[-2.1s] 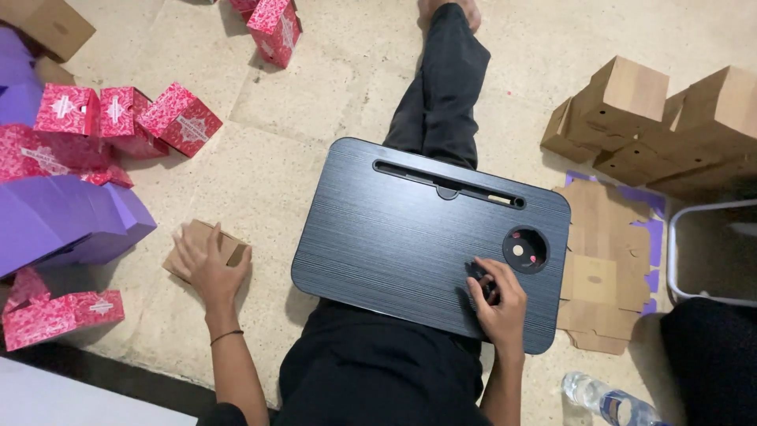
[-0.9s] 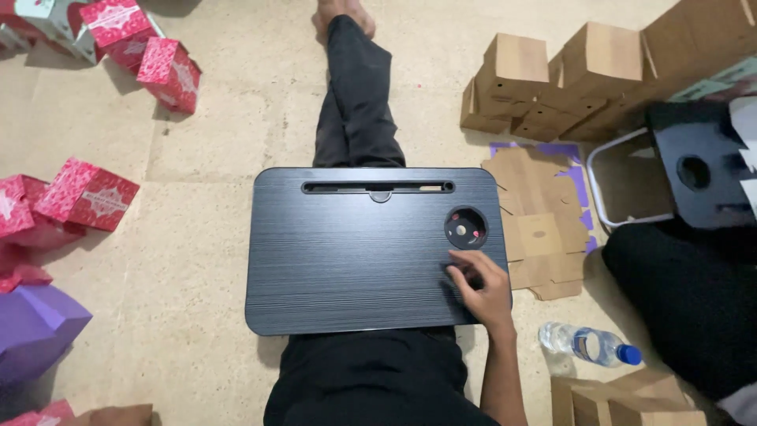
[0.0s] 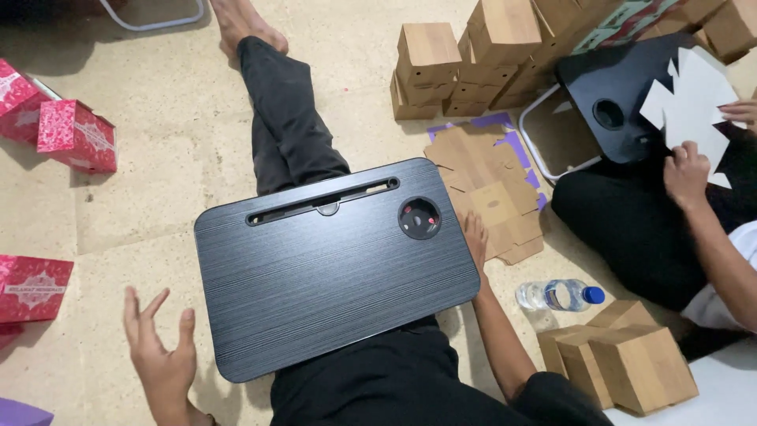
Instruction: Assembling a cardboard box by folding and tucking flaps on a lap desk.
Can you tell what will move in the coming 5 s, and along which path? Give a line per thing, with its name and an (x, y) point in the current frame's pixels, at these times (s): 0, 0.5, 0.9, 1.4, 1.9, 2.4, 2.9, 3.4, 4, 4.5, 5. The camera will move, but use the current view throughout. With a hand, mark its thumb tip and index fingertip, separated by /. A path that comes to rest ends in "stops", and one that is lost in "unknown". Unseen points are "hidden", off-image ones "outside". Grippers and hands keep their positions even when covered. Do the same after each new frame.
flat brown die-cut cardboard box blank: (487, 192) (489, 192) (488, 191) (486, 188) (549, 164) (375, 216) (309, 252) (276, 272) (267, 270) (269, 272) (272, 274)
left hand: (187, 312)/(167, 294) (255, 305)/(240, 279) (255, 305)/(242, 281) (254, 308)/(242, 285) (289, 301)/(283, 282) (320, 284)/(312, 262) (255, 301)/(231, 284) (196, 314)/(159, 295) (357, 310)/(352, 279) (345, 285)/(341, 275) (343, 278)/(334, 271)
right hand: (445, 233)/(458, 212) (455, 221)/(459, 213) (462, 209)/(463, 217) (459, 207)/(460, 207) (597, 189)/(589, 206) (419, 254)/(422, 255) (367, 325)/(364, 331) (388, 285)/(383, 260) (369, 293)/(360, 286) (377, 275)/(374, 261) (362, 273)/(377, 252)

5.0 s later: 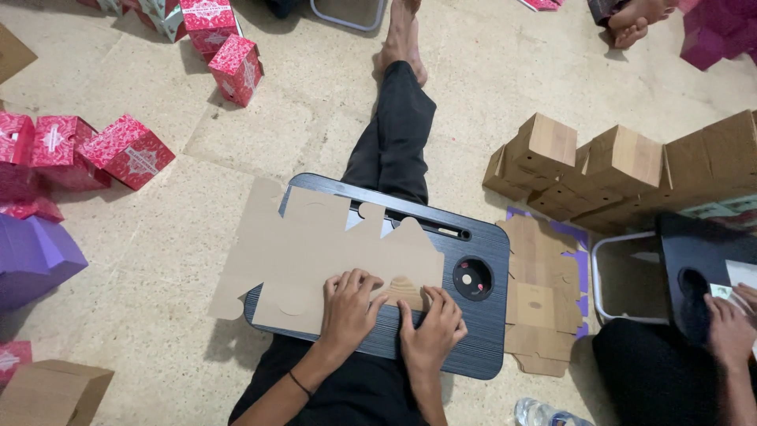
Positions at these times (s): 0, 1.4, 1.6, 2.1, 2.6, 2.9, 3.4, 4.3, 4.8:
flat brown die-cut cardboard box blank: (331, 258) (359, 262) (357, 261) (358, 260) (361, 264) (367, 264) (411, 271) (401, 281) (406, 282)
left hand: (385, 296)/(381, 285) (380, 295)/(382, 281) (380, 286)/(377, 261) (382, 288)/(381, 265) (348, 356)/(352, 281) (347, 355)/(357, 284) (382, 339)/(393, 301) (355, 357)/(374, 316) (360, 317)/(377, 306)
right hand: (403, 301)/(424, 291) (419, 301)/(416, 292) (406, 294)/(413, 290) (390, 294)/(412, 292) (389, 296)/(406, 294) (402, 298)/(410, 300) (449, 302)/(454, 303) (400, 334)/(392, 313) (389, 363)/(386, 323)

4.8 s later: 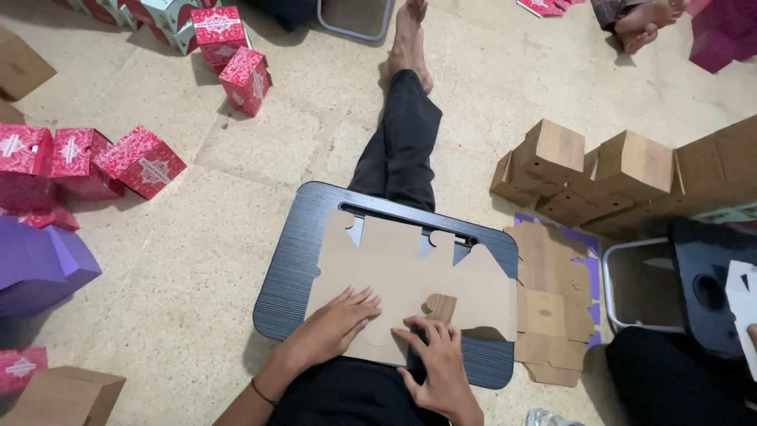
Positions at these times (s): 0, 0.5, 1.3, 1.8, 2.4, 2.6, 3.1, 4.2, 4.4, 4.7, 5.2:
flat brown die-cut cardboard box blank: (414, 288) (419, 285) (423, 281) (422, 279) (431, 278) (434, 282) (428, 280) (428, 286) (420, 290) (413, 291) (402, 273)
left hand: (368, 323)/(385, 312) (376, 327)/(393, 315) (378, 314)/(382, 283) (387, 309)/(382, 274) (339, 339)/(353, 301) (330, 365)/(353, 312) (354, 300)/(341, 260) (327, 283)/(316, 252) (329, 284)/(318, 249) (333, 283)/(304, 233) (313, 278)/(319, 263)
right hand: (397, 370)/(394, 329) (389, 362)/(400, 316) (415, 319)/(426, 300) (395, 311)/(423, 290) (422, 314)/(417, 298) (425, 317)/(420, 302) (417, 319)/(419, 305) (409, 317)/(431, 299) (398, 323)/(417, 303) (391, 327)/(406, 306) (401, 322)/(411, 310)

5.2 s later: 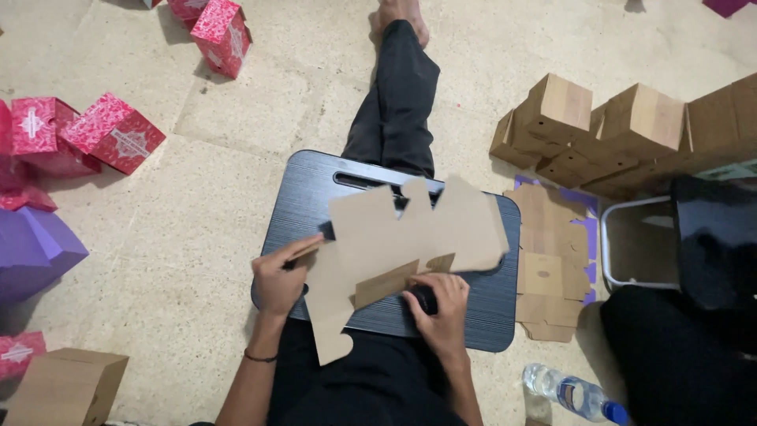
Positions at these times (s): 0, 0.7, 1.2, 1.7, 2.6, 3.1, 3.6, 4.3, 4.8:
flat brown die-cut cardboard box blank: (405, 243) (330, 202) (329, 240) (334, 251) (332, 250) (332, 248) (336, 247) stops
left hand: (312, 251)/(317, 236) (384, 285)/(368, 248) (418, 348)/(394, 279) (409, 299)/(410, 289) (414, 281)/(414, 275) (415, 279)/(415, 277) (409, 302)/(410, 282) (397, 332)/(407, 282) (397, 331)/(406, 283)
right hand: (404, 292)/(414, 280) (386, 309)/(395, 284) (426, 302)/(411, 284) (429, 293)/(429, 293) (418, 279)/(442, 264) (427, 278)/(443, 264) (438, 281)/(440, 266) (432, 288)/(426, 264) (423, 279)/(427, 261)

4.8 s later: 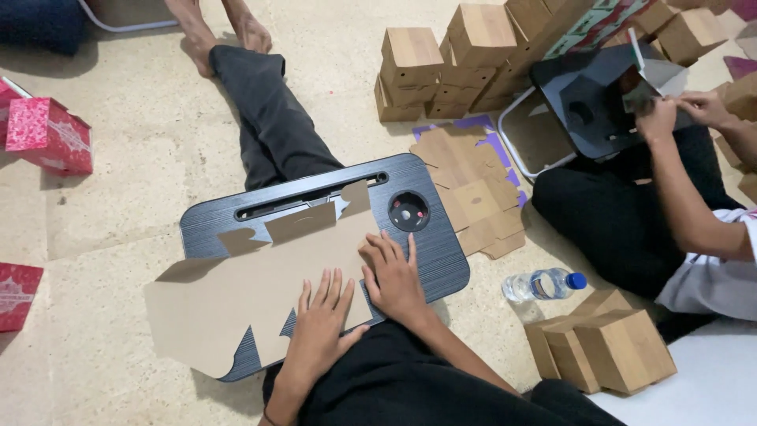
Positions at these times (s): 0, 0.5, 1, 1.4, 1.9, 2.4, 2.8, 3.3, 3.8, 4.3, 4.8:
flat brown die-cut cardboard box blank: (270, 279) (271, 273) (278, 276) (275, 281) (282, 273) (290, 268) (288, 267) (303, 259) (321, 256) stops
left hand: (368, 326)/(353, 280) (362, 321)/(352, 280) (364, 321)/(357, 286) (342, 287)/(335, 287) (316, 292)/(293, 263) (336, 286)/(300, 258) (322, 284)/(306, 260) (315, 321)/(305, 282) (333, 333)/(318, 291) (309, 292)/(300, 272) (318, 282)/(273, 256)
right hand: (364, 268)/(360, 251) (365, 264)/(362, 249) (361, 272)/(360, 271) (357, 291)/(360, 283) (357, 270)/(365, 257) (341, 279)/(358, 241) (345, 272)/(358, 239) (367, 265)/(361, 248) (379, 259)/(369, 250) (360, 271)/(344, 263) (320, 278)/(340, 246)

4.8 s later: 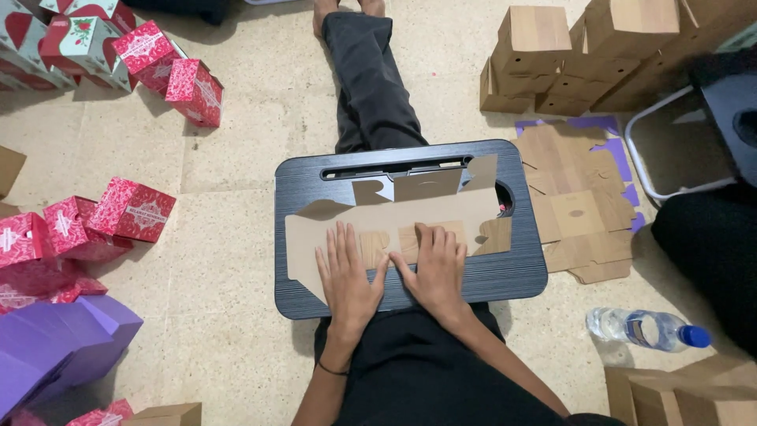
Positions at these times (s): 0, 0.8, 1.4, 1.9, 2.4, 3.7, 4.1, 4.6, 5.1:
flat brown die-cut cardboard box blank: (396, 227) (395, 225) (396, 225) (389, 228) (427, 227) (440, 218) stops
left hand: (388, 257)/(351, 223) (369, 259)/(363, 226) (370, 259)/(377, 232) (353, 320)/(340, 254) (383, 311)/(381, 265) (386, 256)/(352, 225) (380, 255)/(349, 224) (366, 254)/(349, 223) (345, 235)/(349, 224)
right hand: (391, 254)/(417, 227) (390, 256)/(417, 225) (390, 262)/(415, 225) (388, 270)/(395, 259) (429, 264)/(433, 263) (393, 261)/(416, 259) (396, 259)/(415, 259) stops

